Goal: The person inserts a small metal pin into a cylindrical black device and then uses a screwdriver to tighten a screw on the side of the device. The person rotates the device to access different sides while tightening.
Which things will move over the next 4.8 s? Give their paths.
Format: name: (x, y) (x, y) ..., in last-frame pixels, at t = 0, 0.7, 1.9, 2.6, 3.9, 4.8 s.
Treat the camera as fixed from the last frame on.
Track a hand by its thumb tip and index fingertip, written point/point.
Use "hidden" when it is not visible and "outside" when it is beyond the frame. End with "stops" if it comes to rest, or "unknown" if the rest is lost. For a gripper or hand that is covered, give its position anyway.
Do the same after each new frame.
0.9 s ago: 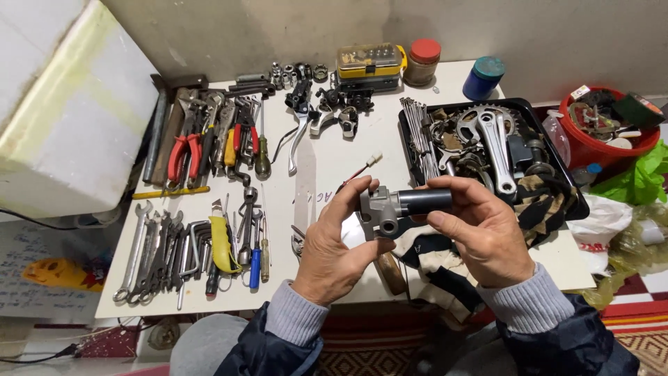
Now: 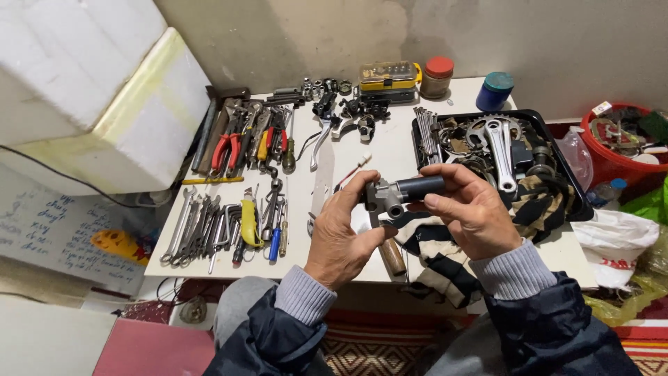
black cylindrical device with grey metal head and wires: (402, 192) (395, 189) (399, 188) (400, 191) (386, 197) (381, 196)
left hand: (394, 233)/(371, 173) (388, 226)/(366, 168) (393, 226)/(372, 166) (394, 229)/(372, 171) (383, 229)/(359, 177) (355, 202)/(359, 188)
right hand: (426, 197)/(425, 168) (418, 195)/(418, 167) (422, 194)/(424, 166) (423, 197)/(424, 169) (409, 201)/(411, 174) (401, 183)/(404, 175)

